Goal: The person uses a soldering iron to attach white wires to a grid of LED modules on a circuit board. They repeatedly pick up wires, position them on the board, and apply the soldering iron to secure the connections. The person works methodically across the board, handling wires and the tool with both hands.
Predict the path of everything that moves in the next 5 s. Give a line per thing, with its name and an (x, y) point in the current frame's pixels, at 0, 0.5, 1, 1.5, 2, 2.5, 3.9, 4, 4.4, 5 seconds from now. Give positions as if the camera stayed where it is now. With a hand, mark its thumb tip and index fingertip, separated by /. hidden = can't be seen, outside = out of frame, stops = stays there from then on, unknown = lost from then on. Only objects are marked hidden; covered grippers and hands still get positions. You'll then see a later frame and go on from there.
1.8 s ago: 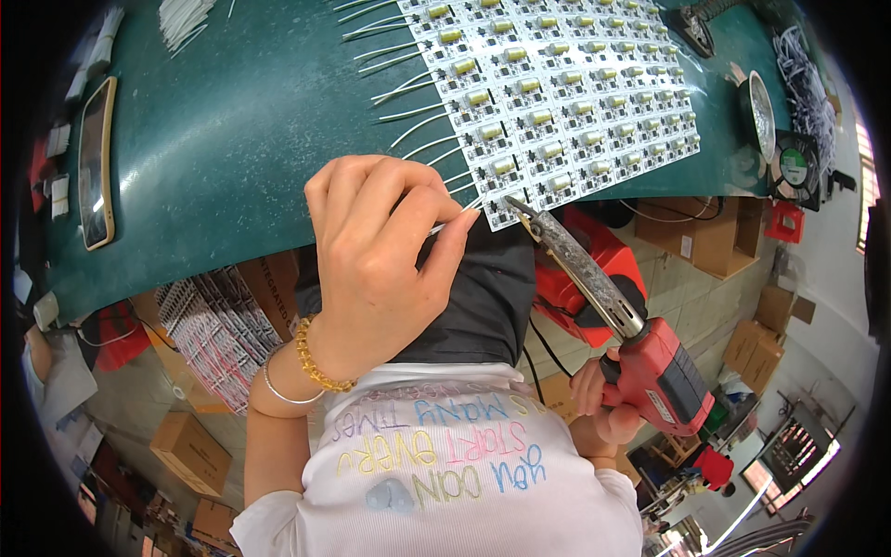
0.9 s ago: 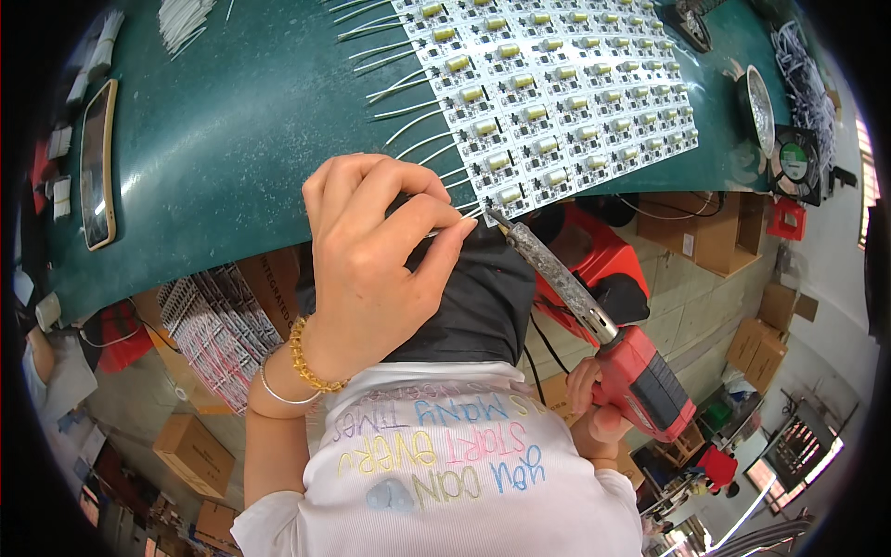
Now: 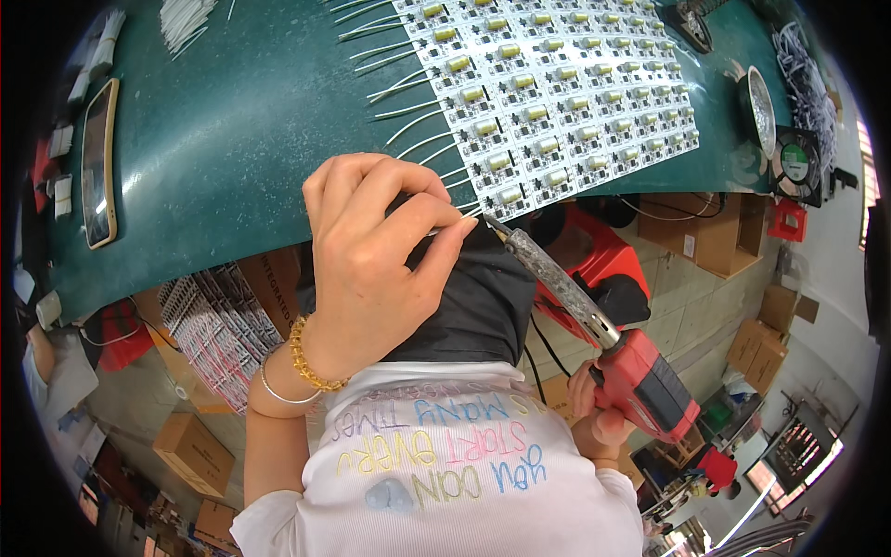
red soldering gun: (624, 356) (698, 333) (848, 147) outside outside outside outside outside (638, 3) (693, 26)
short white wire: (474, 226) (491, 238) stops
short white wire: hidden (433, 202) outside outside outside outside hidden hidden outside hidden
right hand: (565, 389)/(571, 377) (652, 422)/(663, 312) (809, 231)/(803, 146) (735, 46)/(678, 30) outside/(593, 5) outside/(594, 24) (671, 34)/(621, 24) (678, 34)/(624, 27) (684, 59)/(626, 49) (736, 99)/(658, 58)

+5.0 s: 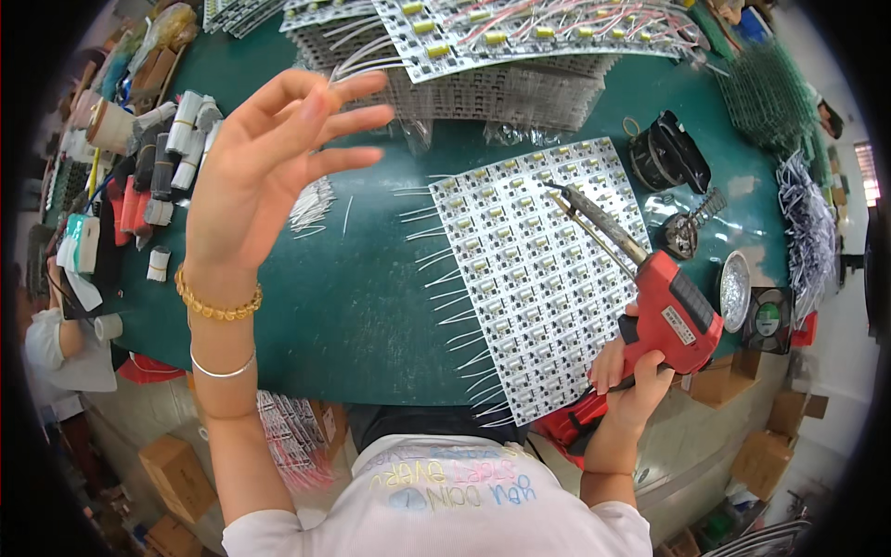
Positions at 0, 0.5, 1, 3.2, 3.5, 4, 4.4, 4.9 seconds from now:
red soldering gun: (659, 285) (692, 307) (715, 318) (675, 321) (637, 267) (638, 264) (636, 274) (627, 252)
LED panels with red and white wires: (536, 28) outside hidden hidden hidden hidden hidden hidden
short white wire: (422, 115) (375, 44) hidden (445, 188) (446, 172) (442, 200) (445, 208) hidden
left hand: (315, 94)/(325, 107) (481, 31)/(482, 37) outside (435, 199)/(431, 198) (440, 175)/(434, 169) (444, 197)/(442, 189) (449, 202)/(448, 196) (453, 204)/(448, 202)
right hand: (660, 354)/(630, 304) (683, 360)/(662, 319) (707, 359)/(693, 324) (666, 411)/(659, 331) (640, 345)/(621, 293) (643, 333)/(616, 293) (647, 347)/(619, 304) (647, 319)/(608, 275)

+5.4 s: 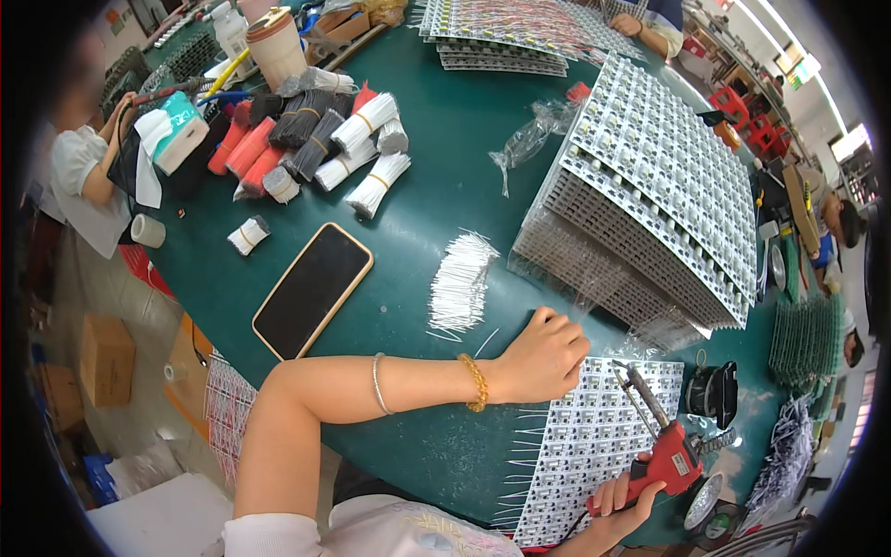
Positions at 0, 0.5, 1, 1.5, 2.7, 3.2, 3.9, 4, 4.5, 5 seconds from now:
red soldering gun: (668, 443) (666, 445) (663, 447) (653, 456) (635, 468) (634, 466) (637, 451) (637, 451) (645, 455) (672, 474)
left hand: (569, 367)/(571, 359) (570, 368)/(571, 360) (567, 367)/(569, 363) (558, 362)/(558, 359) (561, 361)/(567, 361) (562, 361)/(564, 361) (570, 353)/(563, 352) (570, 353)/(562, 353) (573, 353)/(562, 352) (558, 339)/(556, 334)

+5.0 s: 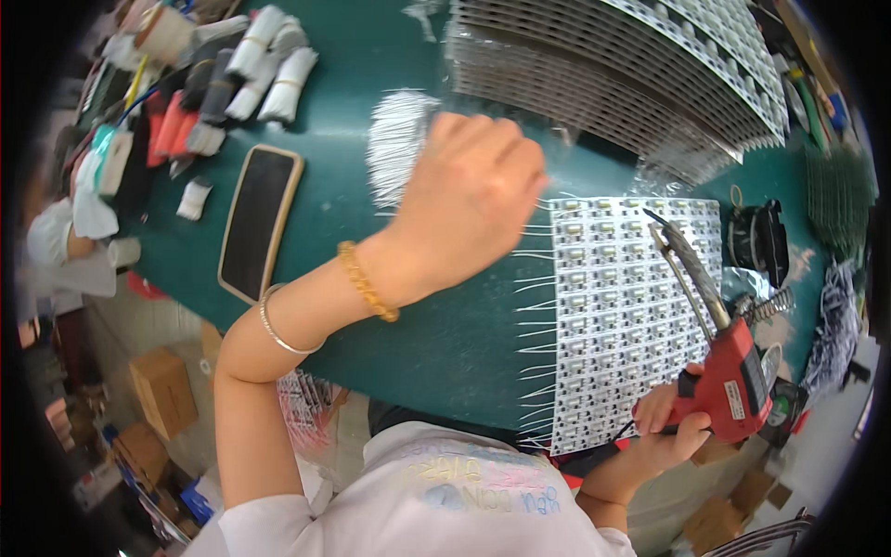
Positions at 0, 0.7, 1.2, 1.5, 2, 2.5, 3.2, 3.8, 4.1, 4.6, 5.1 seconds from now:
red soldering gun: (727, 348) (713, 387) (684, 358) (675, 344) (669, 344) (682, 356) (667, 359) (675, 364) (683, 366) (693, 380) (677, 368)
short white wire: hidden hidden (558, 212) (556, 215) (556, 215) (555, 216) (571, 233) (568, 233) (570, 233) (577, 234) (574, 239)
left hand: (535, 183)/(527, 175) (411, 176)/(406, 175) (559, 222)/(545, 218) (557, 225)/(541, 222) (557, 224)/(540, 222) (553, 222)/(538, 220) (563, 240)/(551, 245) (562, 239)/(551, 246) (562, 237)/(554, 242) (564, 233)/(561, 230) (559, 238)/(554, 235)
right hand: (707, 426)/(692, 360) (687, 456)/(681, 390) (658, 425)/(662, 371) (666, 414)/(652, 364) (650, 412)/(660, 366) (650, 432)/(664, 376) (650, 439)/(653, 379) (658, 432)/(656, 381) (666, 435)/(662, 379) (666, 446)/(669, 388) (663, 438)/(652, 385)

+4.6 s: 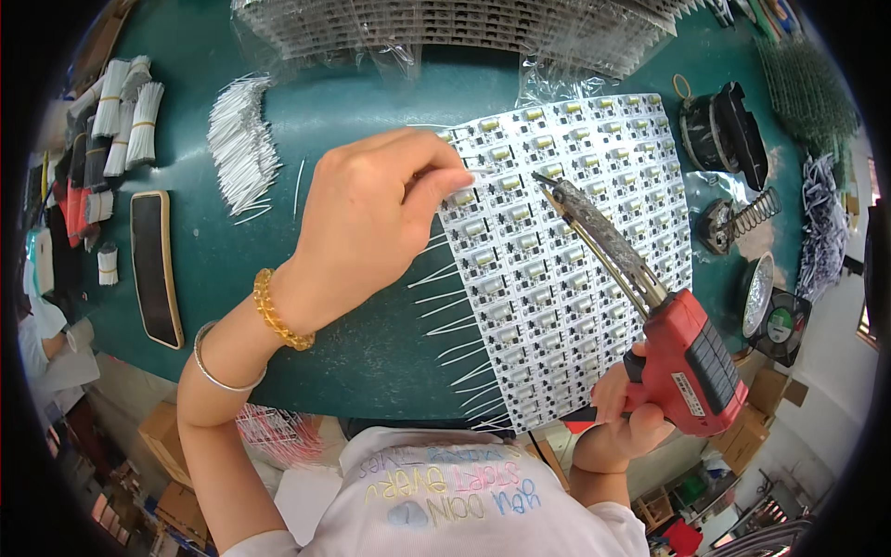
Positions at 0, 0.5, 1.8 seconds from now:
red soldering gun: (672, 326) (649, 315) (655, 314)
right hand: (648, 416)/(644, 336) (642, 410)/(622, 337) (646, 407)/(631, 336)

